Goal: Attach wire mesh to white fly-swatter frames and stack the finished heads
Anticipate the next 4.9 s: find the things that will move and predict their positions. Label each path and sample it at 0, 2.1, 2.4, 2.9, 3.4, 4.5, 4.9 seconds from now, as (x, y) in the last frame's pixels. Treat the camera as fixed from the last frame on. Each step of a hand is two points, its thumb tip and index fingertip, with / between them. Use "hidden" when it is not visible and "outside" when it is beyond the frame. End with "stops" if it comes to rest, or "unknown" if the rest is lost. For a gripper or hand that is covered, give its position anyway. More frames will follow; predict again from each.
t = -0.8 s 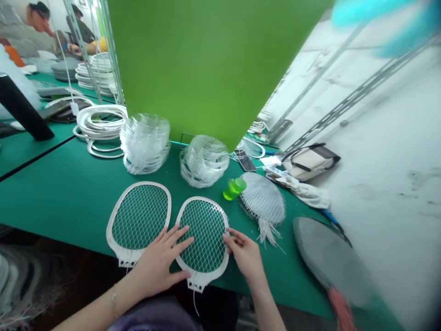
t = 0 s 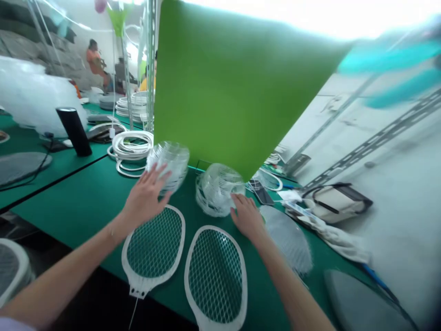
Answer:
clear ribbed plastic insert: hidden hidden hidden (131, 220) (150, 238) (156, 242) (156, 242)
clear ribbed plastic insert: hidden (219, 185) (220, 184) (231, 167) (237, 275) (225, 258) (225, 258)
right hand: (234, 208)/(230, 196) (217, 195)/(216, 194) (215, 192)/(217, 192) (238, 206)/(233, 190) (202, 277)/(210, 290) (172, 208)/(168, 209) (172, 208)/(171, 208)

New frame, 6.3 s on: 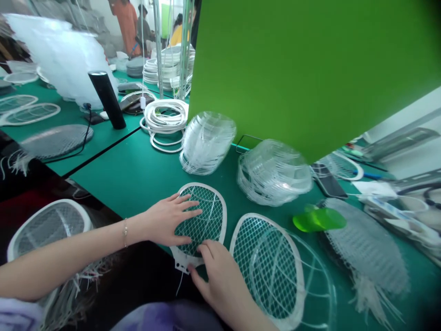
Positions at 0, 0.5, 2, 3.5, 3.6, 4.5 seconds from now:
clear ribbed plastic insert: (200, 220) (198, 221) (198, 221) (191, 218) stops
clear ribbed plastic insert: (292, 279) (292, 279) (292, 279) (276, 269) stops
left hand: (191, 242)/(203, 211) (180, 255)/(205, 208) (180, 253)/(206, 204) (269, 242)/(272, 229) (269, 243)/(273, 229) (269, 249)/(271, 233)
right hand: (195, 265)/(195, 258) (196, 259)/(197, 260) (189, 256)/(199, 256) (282, 226)/(274, 221) stops

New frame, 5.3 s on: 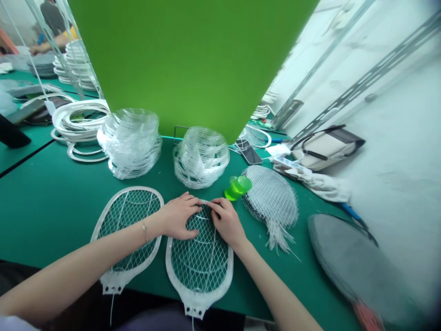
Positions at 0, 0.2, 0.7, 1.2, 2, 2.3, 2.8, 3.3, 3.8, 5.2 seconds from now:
clear ribbed plastic insert: (200, 247) (200, 248) (200, 248) (199, 248) (199, 248) (201, 249) (204, 232) (204, 228) (203, 230) (201, 246)
left hand: (199, 234)/(203, 213) (200, 235)/(204, 212) (199, 237)/(204, 211) (199, 235)/(204, 213) (199, 238)/(203, 211) (202, 239)/(204, 210) (206, 242)/(207, 211) (206, 240)/(210, 208) (211, 239)/(209, 208) (188, 290)/(209, 230)
right hand: (214, 208)/(204, 202) (215, 207)/(204, 201) (214, 209)/(204, 204) (215, 208)/(205, 206) (213, 209)/(202, 205) (214, 208)/(204, 205) (219, 206)/(209, 199) (218, 207)/(208, 200) (216, 208)/(208, 204) (205, 294)/(207, 301)

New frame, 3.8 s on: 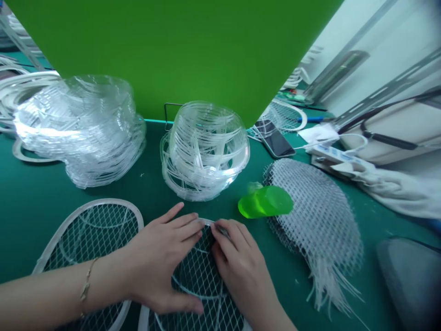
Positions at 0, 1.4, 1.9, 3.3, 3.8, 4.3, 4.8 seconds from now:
clear ribbed plastic insert: (195, 289) outside outside stops
fine metal mesh with red wire: hidden hidden hidden hidden hidden outside (188, 318)
left hand: (208, 320)/(208, 237) outside/(207, 282) outside outside outside outside/(131, 330) outside/(141, 322)
right hand: (220, 239)/(208, 229) outside outside outside unknown

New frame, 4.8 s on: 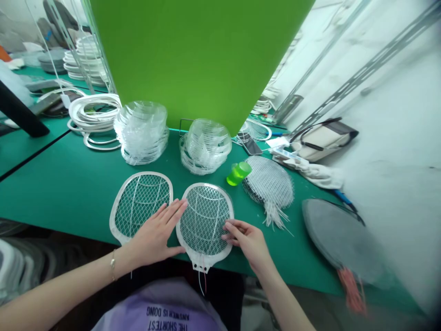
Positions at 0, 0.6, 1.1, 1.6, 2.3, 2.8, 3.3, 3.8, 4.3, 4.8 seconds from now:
left hand: (187, 246)/(190, 204) (188, 248)/(198, 228) (205, 249)/(213, 238) (204, 259)/(208, 238) (203, 255)/(211, 235) (205, 257)/(212, 235) (205, 257)/(212, 233) (206, 257)/(214, 234) (122, 244)/(149, 221) (147, 243)/(169, 221)
right hand: (223, 222)/(225, 221) (234, 221)/(235, 222) (218, 252)/(217, 244) (205, 272)/(198, 263) (205, 277)/(194, 273) (197, 300)/(196, 274) (210, 278)/(205, 270) (205, 283)/(196, 276) (202, 312)/(189, 301) (160, 269)/(151, 255)

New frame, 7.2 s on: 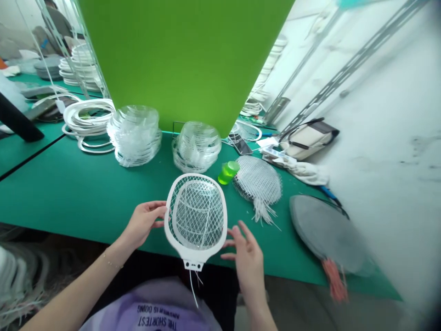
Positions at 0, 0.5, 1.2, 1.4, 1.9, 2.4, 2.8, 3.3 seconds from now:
left hand: (174, 209)/(172, 207) (180, 208)/(180, 206) (181, 206)/(181, 202) (178, 206)/(180, 203) (205, 230)/(206, 206) (204, 236)/(206, 209) (205, 213)/(202, 182) (213, 211)/(208, 182)
right hand: (229, 224)/(232, 220) (228, 214)/(229, 207) (225, 210)/(224, 207) (227, 209)/(223, 204) (218, 213)/(229, 196) (215, 206)/(226, 187) (206, 205)/(216, 189) (209, 195)/(204, 184)

